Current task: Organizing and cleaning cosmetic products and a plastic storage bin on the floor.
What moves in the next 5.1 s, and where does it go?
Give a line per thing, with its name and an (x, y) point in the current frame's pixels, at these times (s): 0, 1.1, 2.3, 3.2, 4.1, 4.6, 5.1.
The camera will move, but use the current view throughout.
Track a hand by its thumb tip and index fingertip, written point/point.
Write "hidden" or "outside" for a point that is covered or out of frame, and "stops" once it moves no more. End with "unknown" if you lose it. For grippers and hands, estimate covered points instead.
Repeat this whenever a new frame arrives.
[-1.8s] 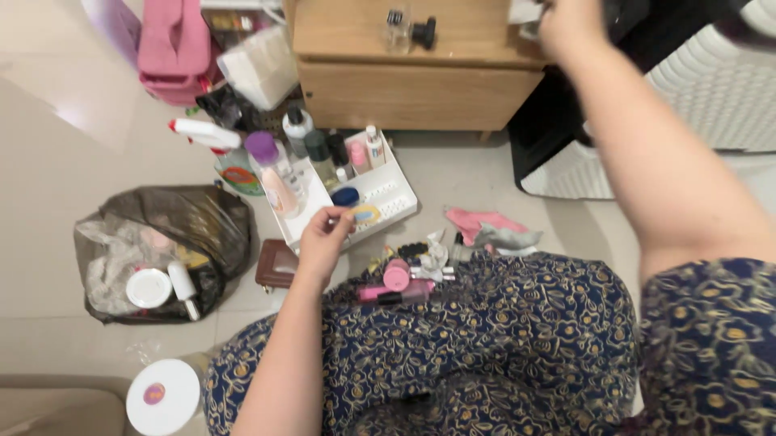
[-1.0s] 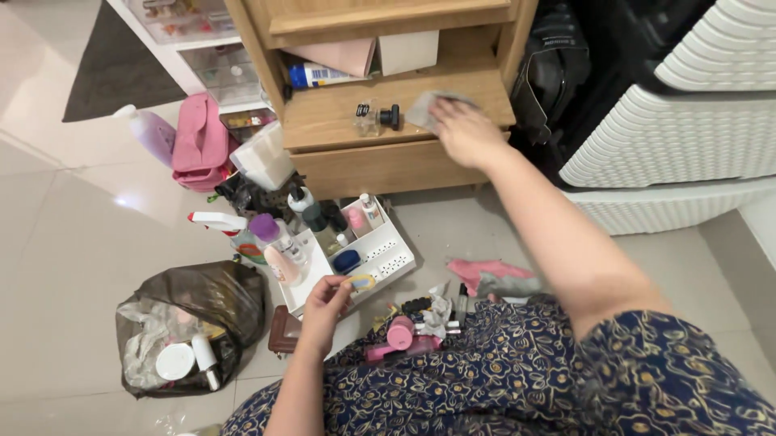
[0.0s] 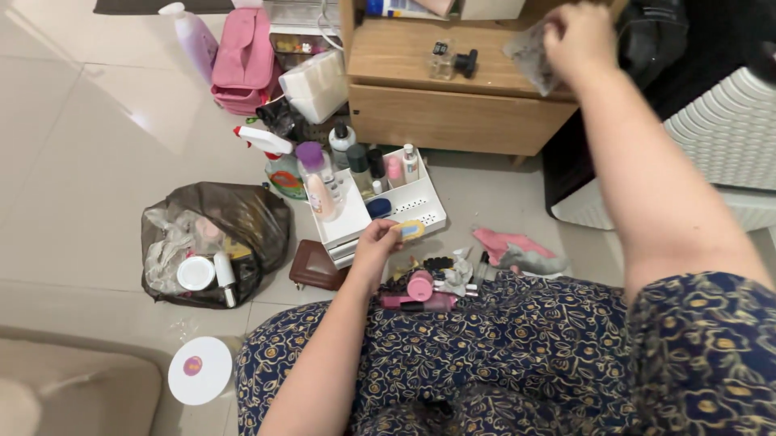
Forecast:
grey cleaning wipe: (533, 55) (537, 54) hidden (467, 68) hidden hidden hidden
glass perfume bottle with black cap: (450, 61) (454, 62) (406, 52) stops
small flat yellow and blue item: (410, 229) (412, 229) (407, 226) (406, 229) (406, 230) (285, 247) hidden
left hand: (396, 230)/(397, 228) (401, 230)/(401, 227) (397, 226)/(397, 223) (394, 229)/(395, 229) (394, 229)/(393, 228) (271, 219)/(281, 225) (310, 219)/(317, 223)
right hand: (539, 27)/(541, 16) (435, 89)/(432, 51) (472, 32)/(484, 33) (485, 63)/(472, 58) (511, 85)/(519, 85) (431, 178)/(434, 182) (428, 189)/(434, 198)

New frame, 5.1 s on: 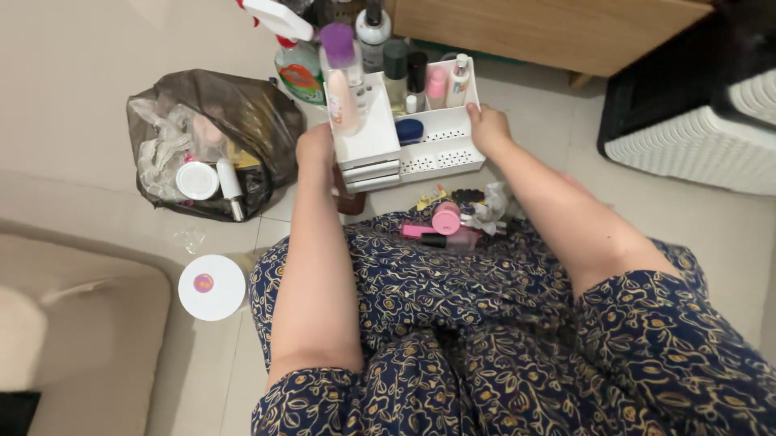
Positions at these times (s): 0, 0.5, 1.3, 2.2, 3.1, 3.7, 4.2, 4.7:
white plastic organizer with cosmetics: (404, 128) (510, 130) outside outside outside outside stops
small flat yellow and blue item: hidden hidden hidden (711, 224) (435, 144) (466, 131) (459, 135) (467, 137)
left hand: (331, 126)/(338, 132) (414, 112)/(411, 112) outside (750, 219)/(738, 211) (438, 103)/(447, 101) (463, 96)/(472, 91) (457, 97)/(467, 92) (467, 106)/(475, 102)
right hand: (470, 102)/(473, 114) (586, 105)/(582, 116) outside outside outside outside outside outside

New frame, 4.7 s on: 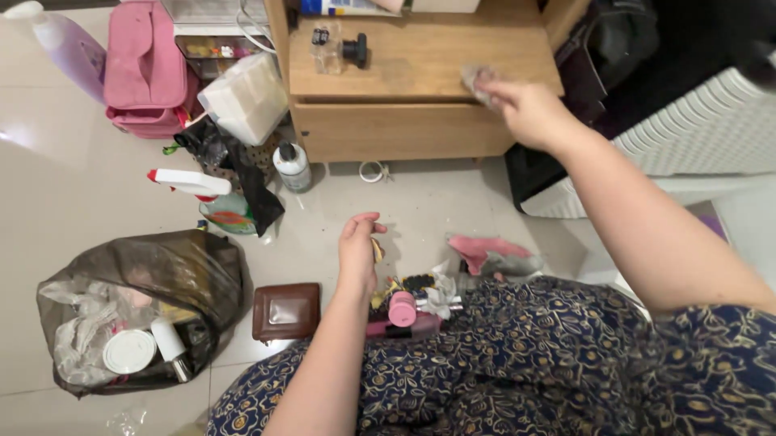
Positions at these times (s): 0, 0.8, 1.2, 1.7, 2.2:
grey cleaning wipe: (480, 84) (534, 57) (418, 94) (470, 38) (453, 34)
left hand: (370, 223)/(377, 217) (376, 222)/(384, 217) (376, 224)/(384, 218) (360, 153)/(367, 143) (368, 51)/(299, 35)
right hand: (496, 94)/(482, 79) (522, 72)/(521, 49) (456, 78)/(442, 64) (463, 67)/(485, 41) (444, 71)/(457, 36)

